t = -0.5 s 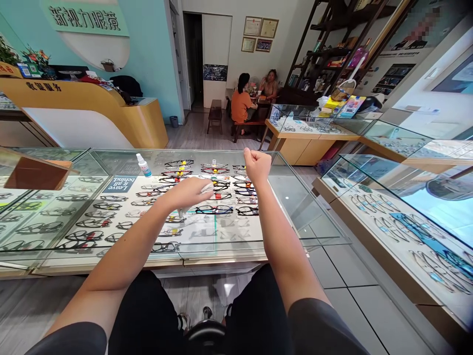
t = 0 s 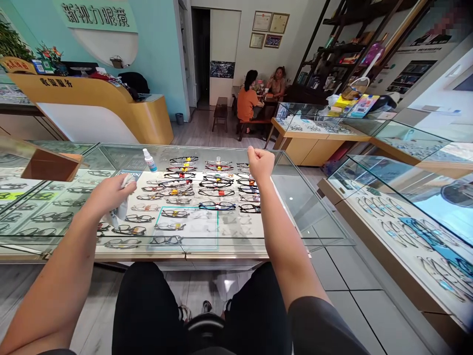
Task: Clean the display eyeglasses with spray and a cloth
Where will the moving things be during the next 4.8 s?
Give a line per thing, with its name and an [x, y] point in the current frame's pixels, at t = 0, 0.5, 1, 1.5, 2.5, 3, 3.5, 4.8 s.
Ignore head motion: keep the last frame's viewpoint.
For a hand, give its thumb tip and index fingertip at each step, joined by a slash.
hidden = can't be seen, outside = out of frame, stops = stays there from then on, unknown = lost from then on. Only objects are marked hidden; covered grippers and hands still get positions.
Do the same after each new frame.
thin dark-framed eyeglasses with red tag: [217, 192] [217, 192] [217, 192] [222, 190] [203, 153] [204, 154] [207, 158] [205, 159]
left hand: [137, 185]/[129, 191] [144, 173]/[138, 175] [217, 188]/[214, 189] [221, 189]/[218, 193] [208, 163]/[205, 163] [206, 160]/[204, 160] [212, 165]/[209, 166] [205, 158]/[202, 158]
right hand: [250, 148]/[260, 160] [248, 147]/[258, 161] [248, 147]/[257, 161] [246, 149]/[255, 163] [208, 164]/[213, 168] [217, 156]/[220, 162] [214, 161]/[229, 145] [216, 168]/[216, 156]

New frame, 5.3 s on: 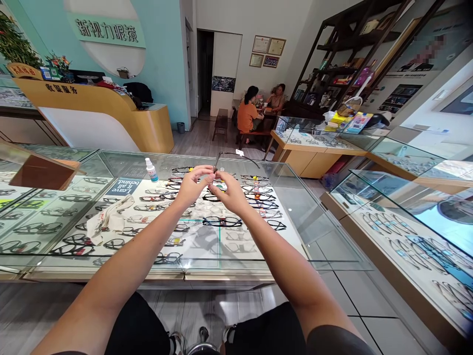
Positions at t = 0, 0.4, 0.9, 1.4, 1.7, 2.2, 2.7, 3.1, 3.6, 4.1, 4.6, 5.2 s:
thin dark-framed eyeglasses with red tag: [220, 172] [221, 171] [222, 169] [225, 168] [219, 168] [213, 172] [211, 174] [216, 173] [223, 170] stops
small spray bottle with white top: [152, 171] [150, 169] [149, 167] [155, 157] [190, 174] [196, 177] [196, 177] [194, 176] [193, 170] [145, 164] [144, 168] [145, 170]
left hand: [216, 176]/[213, 175] [158, 154]/[160, 159] [160, 169]/[148, 165] [168, 150]/[168, 158] [181, 150]/[194, 178] [201, 165]/[200, 178] [198, 163]/[198, 178] [197, 162]/[197, 177] [197, 162]/[196, 174] [154, 170]/[149, 163] [156, 175]/[148, 168] [130, 154]/[133, 154]
right hand: [208, 185]/[209, 176] [212, 182]/[211, 172] [213, 182]/[211, 171] [219, 176]/[215, 168] [215, 179]/[210, 174] [210, 182]/[204, 186] [209, 184]/[201, 188] [214, 178]/[206, 181] [223, 170]/[213, 171] [224, 168]/[214, 169] [226, 168]/[215, 169] [228, 168]/[218, 167]

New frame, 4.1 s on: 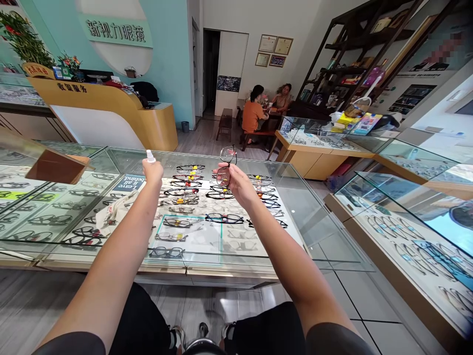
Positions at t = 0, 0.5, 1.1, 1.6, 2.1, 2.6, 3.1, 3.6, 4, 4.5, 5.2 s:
thin dark-framed eyeglasses with red tag: [225, 167] [227, 165] [229, 165] [229, 167] [229, 167] [237, 163] [237, 163] [234, 166] [229, 167] [231, 163] [230, 163]
off-white cleaning cloth: [115, 214] [115, 214] [115, 214] [117, 210] [155, 190] [212, 159] [214, 173] [217, 182] [221, 182] [222, 190] [224, 187]
left hand: [159, 167]/[155, 160] [161, 172]/[154, 165] [138, 150]/[141, 150] [133, 203]/[124, 195] unknown
right hand: [228, 166]/[218, 167] [230, 166]/[219, 166] [231, 165]/[222, 165] [230, 166]/[222, 165] [230, 166]/[222, 166] [238, 162]/[229, 162] [239, 162]/[229, 162] [235, 164]/[225, 167] [229, 168]/[221, 172] [231, 166]/[221, 168] [231, 166]/[221, 164]

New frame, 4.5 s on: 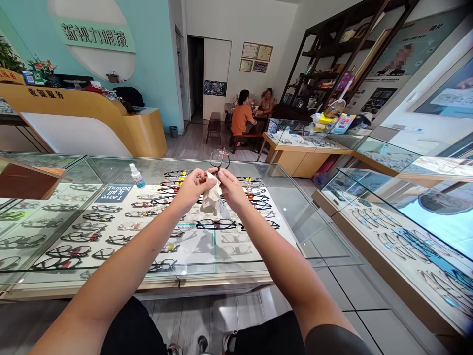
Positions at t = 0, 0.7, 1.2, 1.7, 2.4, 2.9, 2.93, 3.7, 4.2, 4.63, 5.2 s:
thin dark-framed eyeglasses with red tag: [219, 168] [218, 167] [217, 167] [217, 167] [220, 167] [210, 177] [211, 177] [207, 184] stops
off-white cleaning cloth: [211, 196] [213, 193] [211, 192] [209, 185] [207, 184] [205, 189] [205, 189] [202, 191] [207, 188] [207, 190] [206, 192]
left hand: [219, 180]/[206, 180] [223, 185]/[220, 184] [215, 173]/[214, 187] [223, 182]/[218, 177] [204, 165]/[209, 177] [214, 177]/[210, 179] [214, 177]/[210, 179] [208, 168]/[204, 183] [215, 179]/[206, 175] [204, 167]/[205, 180] [204, 165]/[202, 179]
right hand: [218, 171]/[209, 173] [218, 171]/[209, 169] [217, 172]/[206, 173] [217, 172]/[208, 174] [223, 169]/[214, 173] [216, 177]/[210, 186] [216, 178]/[210, 186] [211, 183]/[208, 196] [212, 182]/[212, 192] [211, 181]/[210, 195] [209, 183]/[207, 195]

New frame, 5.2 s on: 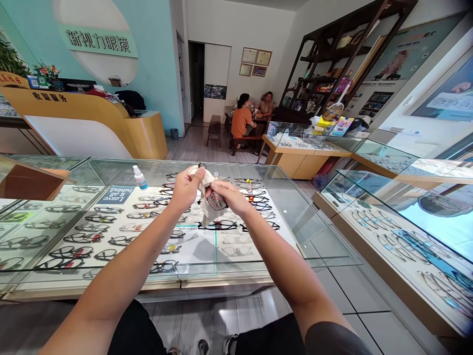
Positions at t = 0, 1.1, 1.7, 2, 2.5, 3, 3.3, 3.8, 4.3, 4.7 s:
thin dark-framed eyeglasses with red tag: [211, 187] [216, 177] [216, 179] [214, 178] [215, 179] [216, 185] [217, 186] [216, 186] [210, 176] [206, 156]
off-white cleaning cloth: [208, 193] hidden [198, 181] [193, 184] [185, 180] [192, 178] [193, 178] [193, 180] [184, 178] [179, 164]
right hand: [211, 184]/[208, 196] [219, 174]/[211, 188] [220, 174]/[212, 188] [218, 175]/[210, 190] [217, 175]/[214, 192] [217, 180]/[218, 197] [217, 182]/[218, 198] [223, 177]/[218, 196] [230, 170]/[220, 177] [218, 166]/[227, 146]

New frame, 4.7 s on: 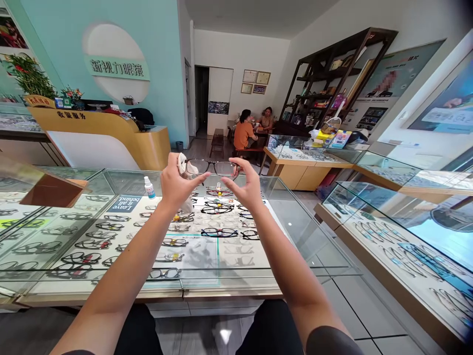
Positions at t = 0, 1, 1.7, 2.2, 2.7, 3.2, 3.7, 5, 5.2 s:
thin dark-framed eyeglasses with red tag: [211, 169] [219, 137] [216, 135] [217, 133] [215, 131] [217, 133] [217, 134] [211, 130] [213, 132]
off-white cleaning cloth: [187, 176] [176, 145] [174, 145] [176, 146] [175, 146] [177, 143] [178, 144] [178, 146] [178, 149]
left hand: [212, 172]/[184, 163] [211, 151]/[188, 126] [209, 144]/[185, 129] [211, 142]/[187, 129] [205, 140]/[184, 126] [210, 142]/[184, 128] [211, 147]/[188, 125] [210, 142]/[176, 114] [209, 148]/[175, 118]
right hand: [221, 177]/[228, 160] [235, 150]/[239, 128] [232, 149]/[243, 130] [237, 145]/[246, 127] [243, 143]/[246, 129] [239, 146]/[245, 131] [237, 148]/[246, 132] [236, 146]/[243, 121] [249, 136]/[245, 120]

